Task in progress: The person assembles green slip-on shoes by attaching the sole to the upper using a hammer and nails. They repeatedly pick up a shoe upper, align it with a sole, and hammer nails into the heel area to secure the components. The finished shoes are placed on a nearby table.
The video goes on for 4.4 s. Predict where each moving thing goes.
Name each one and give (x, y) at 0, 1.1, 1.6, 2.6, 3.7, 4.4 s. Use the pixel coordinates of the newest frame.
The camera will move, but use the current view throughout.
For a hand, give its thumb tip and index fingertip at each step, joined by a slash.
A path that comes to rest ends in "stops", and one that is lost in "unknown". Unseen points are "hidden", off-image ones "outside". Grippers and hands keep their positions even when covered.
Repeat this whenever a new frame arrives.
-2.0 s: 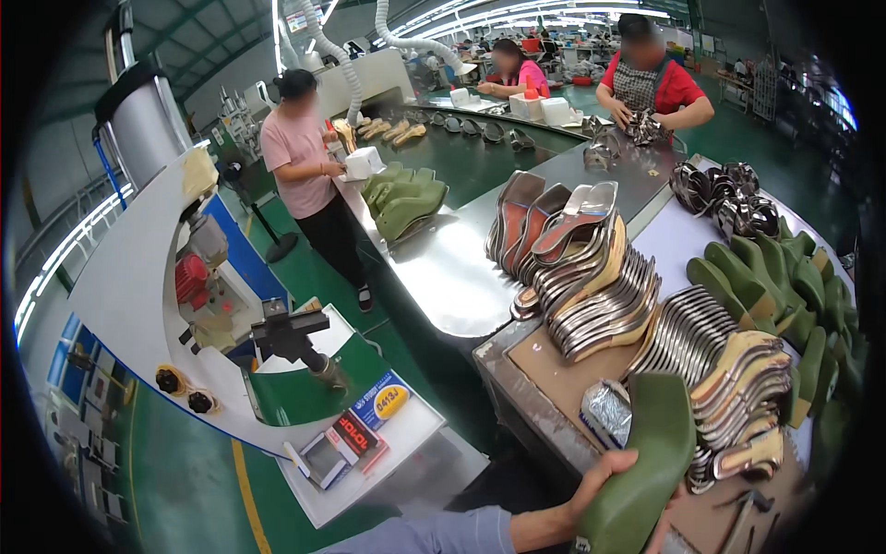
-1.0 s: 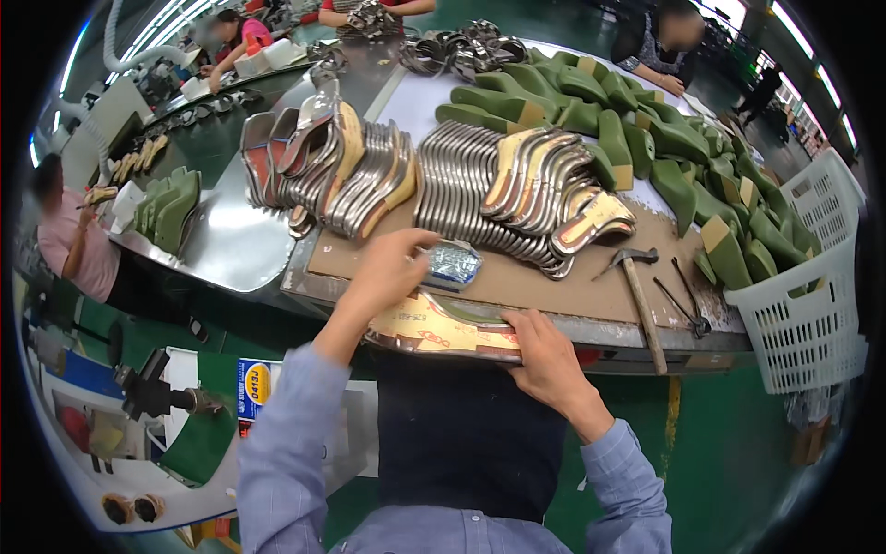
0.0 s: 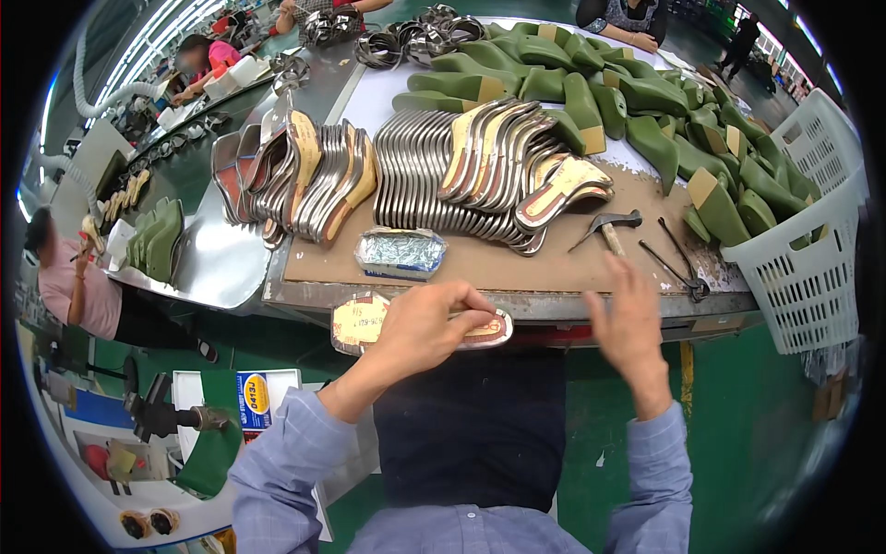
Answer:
green shoe last: hidden hidden (437, 339) (472, 344) hidden (195, 254)
hammer with wooden handle: (616, 249) (560, 336) (609, 334) (580, 339) (627, 264) (634, 263)
left hand: (482, 315)/(480, 308) (496, 332)/(485, 315) (456, 356)/(458, 310) (468, 352)/(459, 308) (456, 345)/(451, 286) (198, 268)/(186, 287)
right hand: (590, 303)/(610, 259) (590, 394)/(594, 352) (601, 397)/(622, 355) (600, 388)/(616, 344) (636, 307)/(636, 277) (646, 309)/(648, 284)

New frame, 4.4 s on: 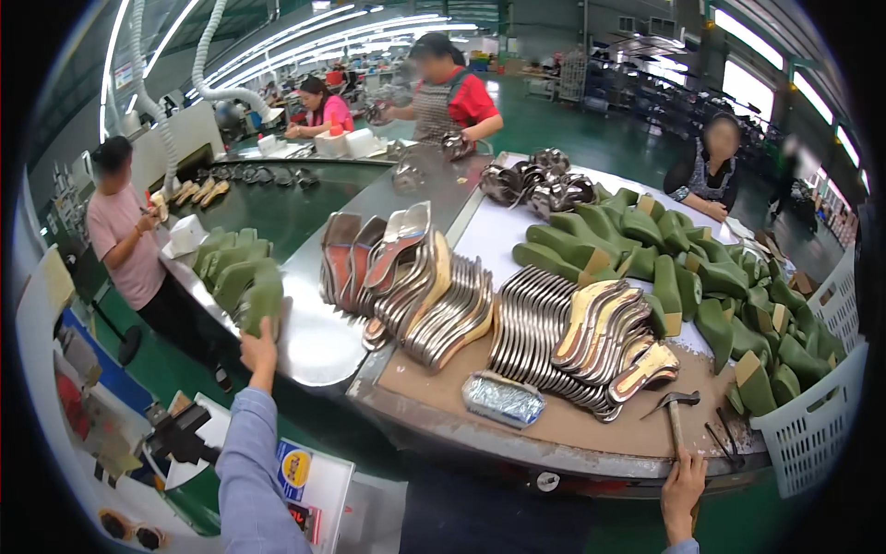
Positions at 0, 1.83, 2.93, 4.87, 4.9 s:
green shoe last: hidden (749, 380) (560, 492) (548, 482) (548, 483)
yellow insole with silver rim: hidden (369, 419) (553, 438) (515, 456) (516, 456)
left hand: (268, 320)/(245, 329) (379, 441)/(368, 417) (548, 463)/(536, 406) (565, 453)/(564, 448) (565, 454)/(564, 449)
right hand: (678, 468)/(685, 448) (726, 347)/(722, 344) (564, 516)/(606, 477) (661, 455)/(669, 431) (669, 456)/(672, 432)

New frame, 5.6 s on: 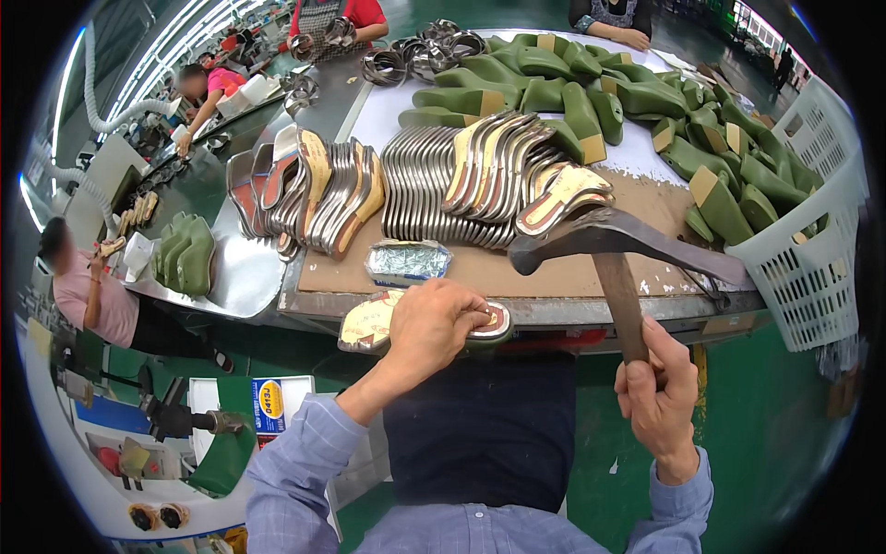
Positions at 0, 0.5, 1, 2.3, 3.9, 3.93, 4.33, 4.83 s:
green shoe last: (471, 345) (477, 340) (475, 343) (467, 340) (211, 261) stops
hammer with wooden handle: (622, 298) (609, 296) (615, 306) (573, 305) (628, 262) (627, 261) (629, 261) (633, 275)
left hand: (480, 315)/(477, 311) (467, 345)/(455, 298) (467, 345)/(455, 304) (469, 343)/(451, 302) (232, 240)/(224, 228) (253, 224)/(249, 211) (483, 181)/(461, 168) (354, 135)/(349, 123)
right hand: (620, 372)/(631, 324) (617, 367)/(628, 322) (623, 383)/(641, 337) (583, 375)/(591, 327) (643, 305)/(643, 275) (643, 305)/(642, 274) (635, 308)/(638, 279) (711, 238)/(727, 205)

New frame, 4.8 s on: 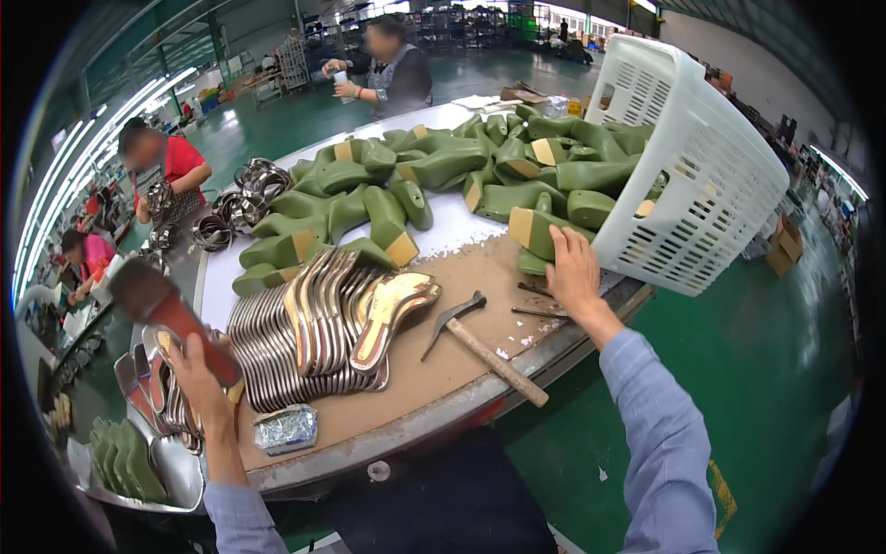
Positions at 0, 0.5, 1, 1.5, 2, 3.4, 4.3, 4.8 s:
green shoe last: (548, 235) (504, 205) (321, 479) (326, 482) (327, 499) (367, 486) (367, 485) hidden
yellow insole with silver rim: (177, 324) (268, 434) (286, 444) (306, 455) (311, 481) (317, 479) stops
hammer with wooden handle: (485, 355) (485, 355) (485, 355) (485, 355) (485, 355) (453, 397) (447, 422) (460, 452)
left hand: (192, 336)/(186, 323) (250, 433)/(264, 417) (277, 459)/(311, 433) (236, 454)/(235, 435) (293, 418)/(285, 417) (360, 461)/(357, 457) (358, 492)/(339, 457) (362, 492)/(343, 458)
right hand: (554, 264)/(554, 227) (498, 216)/(516, 160) (339, 490)/(340, 440) (375, 470)/(354, 439) (374, 480)/(345, 459) (492, 421)/(478, 388) (497, 454)/(490, 408) (511, 470)/(511, 426)

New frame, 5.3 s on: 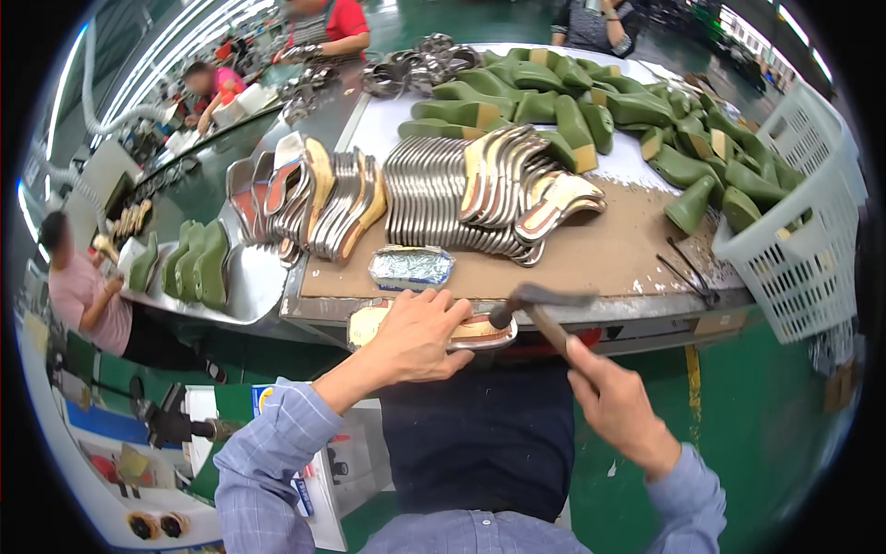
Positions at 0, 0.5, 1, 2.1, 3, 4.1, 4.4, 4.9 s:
green shoe last: hidden hidden hidden hidden (451, 353) (475, 355) stops
hammer with wooden handle: (556, 334) (614, 293) (608, 294) (608, 294) (608, 294) (608, 294) (604, 283) (612, 303)
black metal pincers: (691, 274) (691, 274) (698, 262) (510, 274) (587, 270) (655, 225) stops
left hand: (467, 358)/(462, 320) (464, 360)/(460, 320) (459, 298)/(458, 286) (419, 259)/(415, 256) (468, 308)/(466, 304) (466, 321)/(465, 314) (474, 322)/(471, 314) (474, 323)/(472, 319)
right hand: (572, 382)/(573, 344) (621, 336)/(626, 304) (705, 278)/(709, 283) (508, 272)/(516, 264) (592, 255)/(601, 250) (556, 290)/(561, 277) (620, 313)/(619, 290) (625, 346)/(620, 313)

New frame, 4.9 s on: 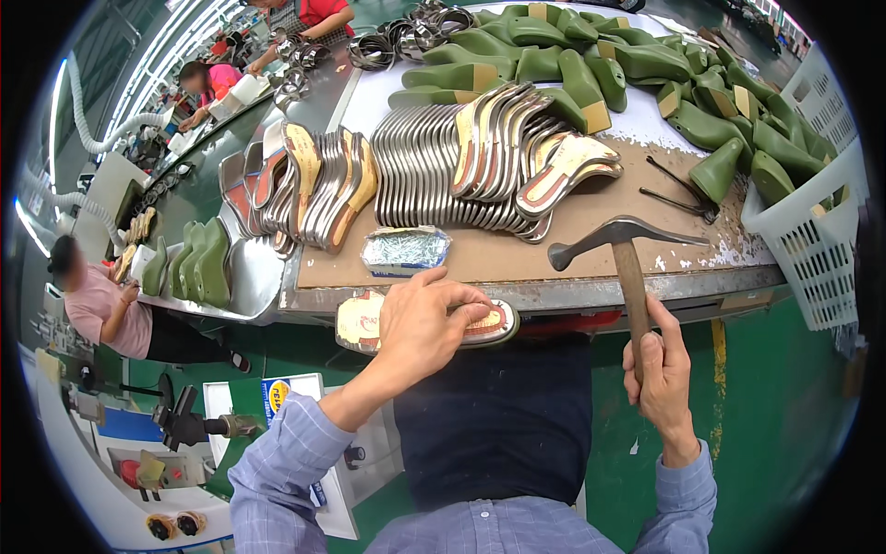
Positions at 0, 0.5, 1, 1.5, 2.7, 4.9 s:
green shoe last: (485, 343) (487, 340) (482, 340) hidden hidden (255, 295)
hammer with wooden handle: (633, 288) (614, 302) (630, 293) (734, 279) (616, 273) hidden
left hand: (476, 308)/(474, 302) (492, 317)/(485, 305) (464, 349)/(464, 296) (471, 349)/(468, 302) (474, 348)/(463, 305) (207, 283)/(192, 289)
right hand: (647, 336)/(643, 296) (628, 373)/(633, 320) (637, 367)/(649, 313) (673, 380)/(713, 316) (628, 342)/(637, 289) (657, 293)/(661, 267)

